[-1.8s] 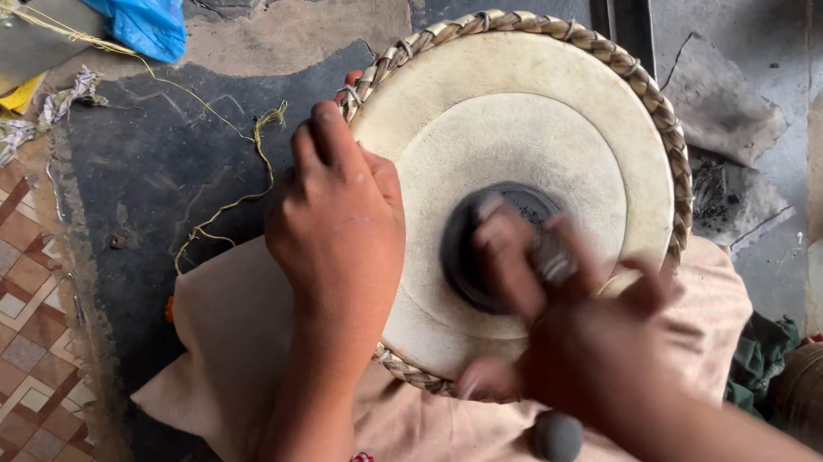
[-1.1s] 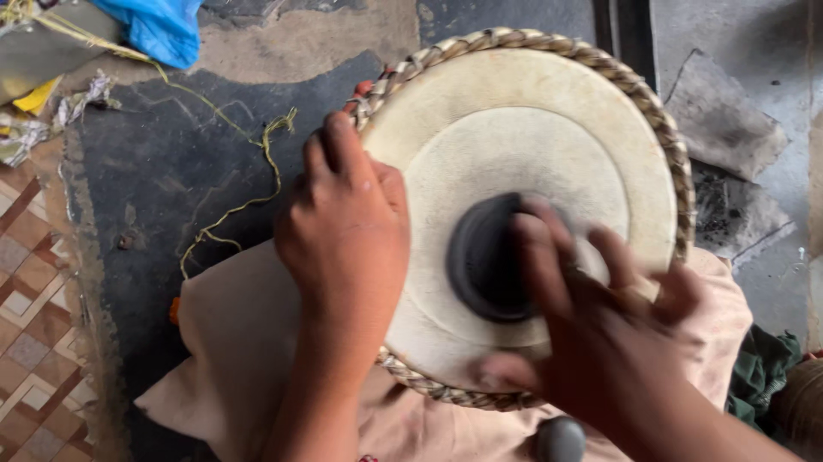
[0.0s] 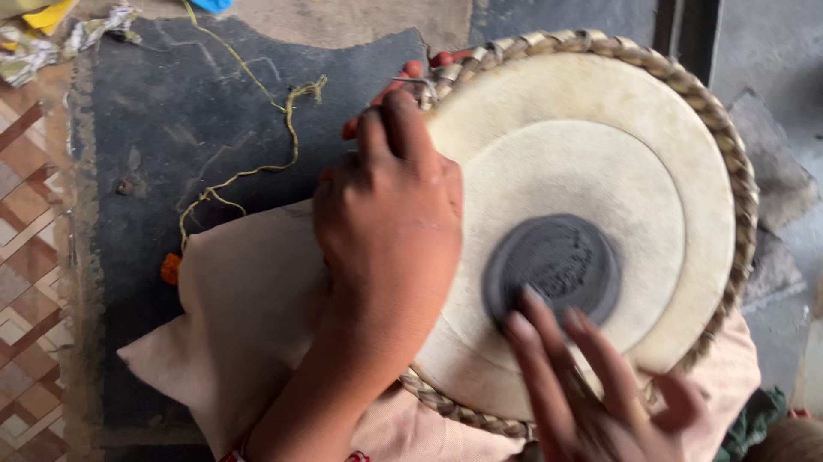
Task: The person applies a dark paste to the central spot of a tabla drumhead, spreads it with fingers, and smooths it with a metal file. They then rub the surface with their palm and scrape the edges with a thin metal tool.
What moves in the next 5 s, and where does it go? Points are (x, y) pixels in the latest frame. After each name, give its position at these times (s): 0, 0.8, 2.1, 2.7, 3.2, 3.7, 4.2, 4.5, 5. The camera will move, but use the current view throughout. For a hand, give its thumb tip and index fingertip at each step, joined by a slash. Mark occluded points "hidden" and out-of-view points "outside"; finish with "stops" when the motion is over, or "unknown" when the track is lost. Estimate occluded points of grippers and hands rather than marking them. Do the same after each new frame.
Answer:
tabla drum with braided rim: (566, 231) (575, 234) (560, 237) (568, 240) (561, 245) (553, 242) (555, 265) (535, 242) (537, 246)
left hand: (420, 148)/(389, 98) (433, 151)/(403, 99) (424, 151)/(396, 95) (423, 157)/(392, 106) (408, 160)/(385, 109) (376, 223)/(333, 221) (472, 161)/(452, 96) (470, 131)/(444, 49) (472, 133)/(454, 51)
right hand: (526, 368)/(545, 288) (525, 390)/(571, 278) (526, 397)/(567, 303) (491, 400)/(543, 299) (501, 388)/(554, 300) (734, 309)/(819, 258) outside/(588, 341) outside/(538, 308) (542, 368)/(564, 262)

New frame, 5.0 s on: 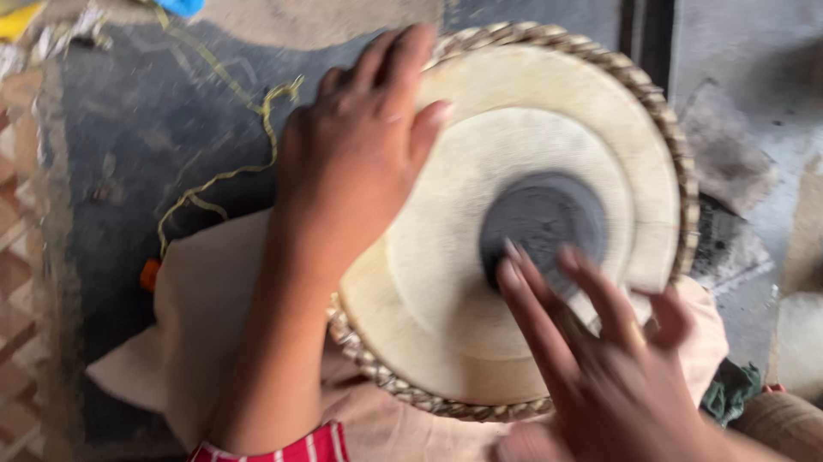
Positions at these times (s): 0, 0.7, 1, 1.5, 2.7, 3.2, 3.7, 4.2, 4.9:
left hand: (443, 111)/(419, 27) (439, 111)/(416, 26) (438, 114)/(416, 31) (435, 113)/(415, 29) (423, 91)/(407, 44) (428, 89)/(416, 41) stops
right hand: (521, 343)/(539, 238) (503, 343)/(519, 254) (491, 350)/(522, 262) (545, 315)/(596, 245) (482, 346)/(550, 204) (472, 315)/(548, 191) (546, 316)/(539, 221) (486, 316)/(552, 192) (490, 322)/(541, 200)

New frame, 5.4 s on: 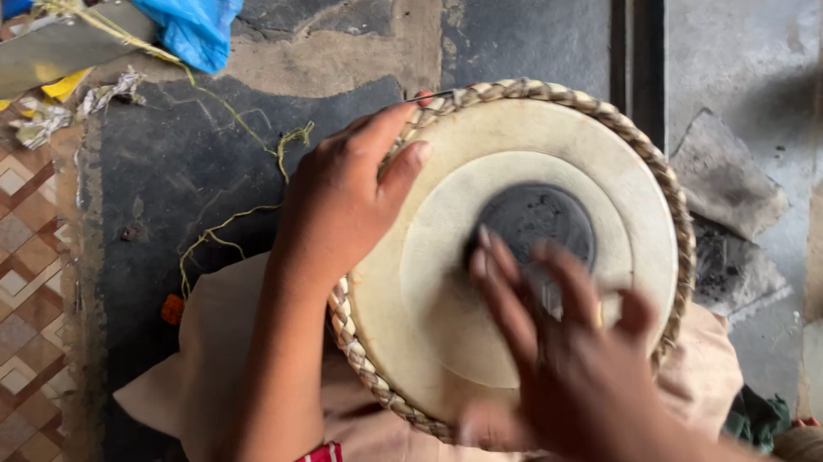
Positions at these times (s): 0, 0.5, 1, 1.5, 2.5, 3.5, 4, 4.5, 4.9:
tabla drum with braided rim: (511, 263) (514, 266) (440, 241) (381, 229) (496, 251) (512, 253) (510, 260) stops
left hand: (424, 143)/(416, 96) (425, 145)/(414, 97) (320, 134)/(332, 102) (253, 263)/(229, 212) (374, 143)/(369, 92) (410, 132)/(425, 87) (408, 136)/(421, 93) (404, 145)/(424, 102) (403, 144)/(420, 102)
right hand: (486, 361)/(506, 258) (487, 347)/(520, 245) (615, 425)/(685, 340) (656, 286)/(697, 258) (567, 352)/(622, 298) (448, 405)/(490, 252) (451, 390)/(494, 249) (460, 366)/(528, 226) (480, 362)/(511, 247)

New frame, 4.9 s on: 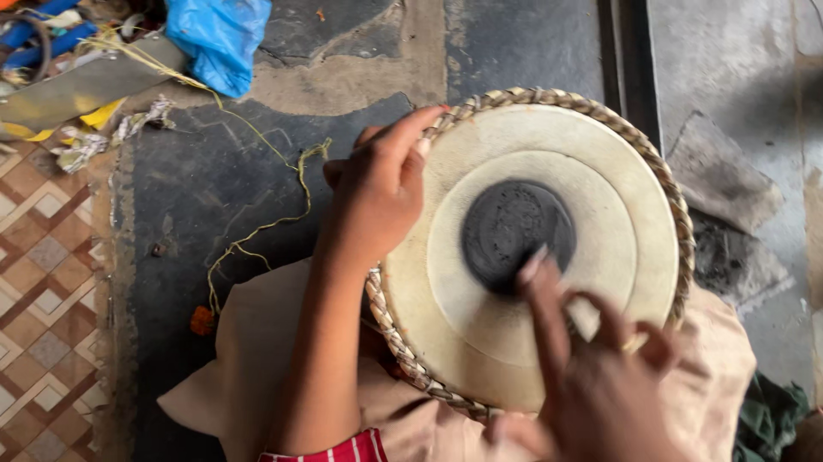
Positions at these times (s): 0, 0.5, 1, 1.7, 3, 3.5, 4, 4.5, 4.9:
left hand: (418, 152)/(433, 113) (419, 153)/(439, 110) (418, 159)/(432, 119) (402, 160)/(372, 154) (426, 146)/(418, 107) (421, 141)/(426, 112) (412, 150)/(420, 117) (409, 158)/(418, 120) (413, 159)/(423, 116)
right hand: (502, 356)/(525, 242) (481, 368)/(510, 238) (494, 341)/(515, 233) (609, 310)/(673, 243) (501, 393)/(505, 259) (493, 417)/(530, 258) (479, 418)/(510, 279) (486, 375)/(520, 251) (494, 364)/(534, 251)

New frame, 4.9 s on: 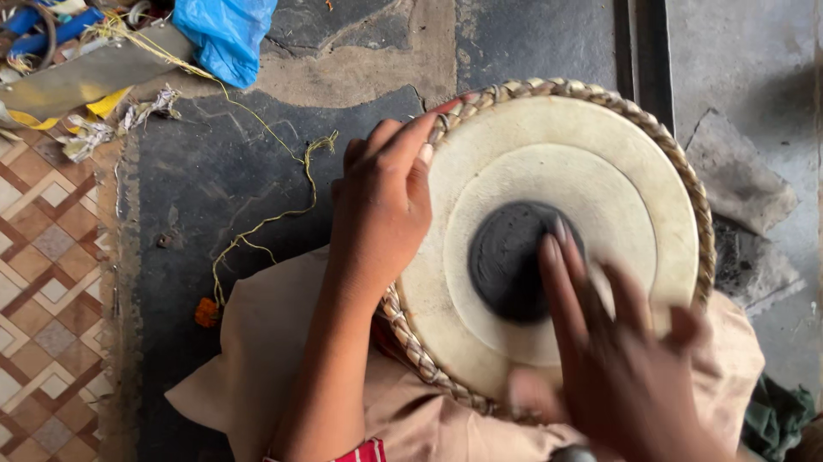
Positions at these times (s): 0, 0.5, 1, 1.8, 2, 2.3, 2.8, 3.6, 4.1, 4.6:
tabla drum with braided rim: (547, 252) (549, 252) (547, 251) (547, 248) (544, 248) (532, 242) (529, 236) (541, 236) (538, 237) (535, 244)
left hand: (423, 154)/(434, 111) (422, 160)/(435, 111) (421, 156)/(433, 114) (415, 157)/(423, 121) (410, 165)/(407, 112) (428, 146)/(394, 75) (423, 140)/(423, 89) (440, 130)/(442, 80) (431, 134)/(443, 80) (422, 138)/(435, 90)
right hand: (501, 362)/(544, 250) (519, 361)/(508, 269) (485, 361)/(517, 251) (487, 362)/(551, 248) (568, 392)/(626, 289) (609, 290)/(641, 204) (587, 388)/(567, 252) (505, 429)/(516, 283) (494, 402)/(531, 261) (516, 378)/(540, 262)

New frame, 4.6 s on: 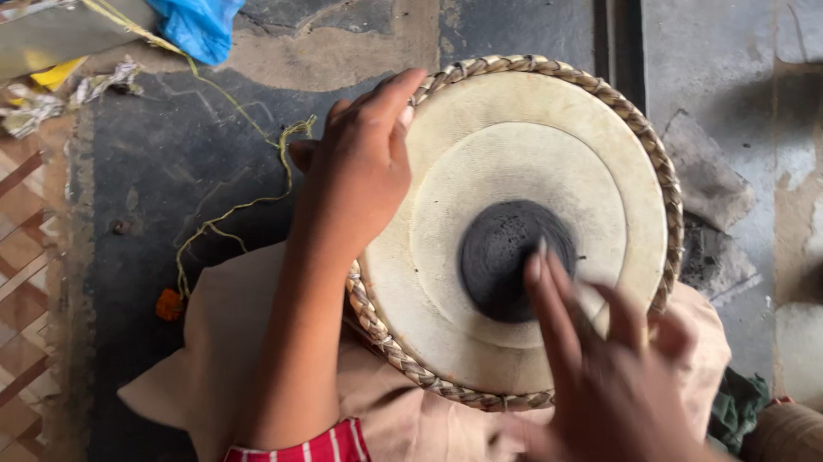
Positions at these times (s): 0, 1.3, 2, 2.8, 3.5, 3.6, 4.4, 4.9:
tabla drum with braided rim: (513, 232) (502, 236) (493, 235) (489, 239) (493, 235) (494, 236) (493, 224) (489, 243)
left hand: (401, 120)/(415, 71) (386, 123)/(398, 76) (403, 134)/(391, 79) (403, 128)/(398, 68) (401, 129)/(399, 69) (399, 128)/(396, 69) (367, 147)/(315, 139) (410, 139)/(377, 107)
right hand: (491, 368)/(517, 250) (483, 383)/(520, 294) (521, 398)/(517, 267) (481, 370)/(528, 266) (473, 358)/(547, 251) (453, 390)/(526, 275) (620, 241)/(695, 170) (479, 388)/(503, 239)

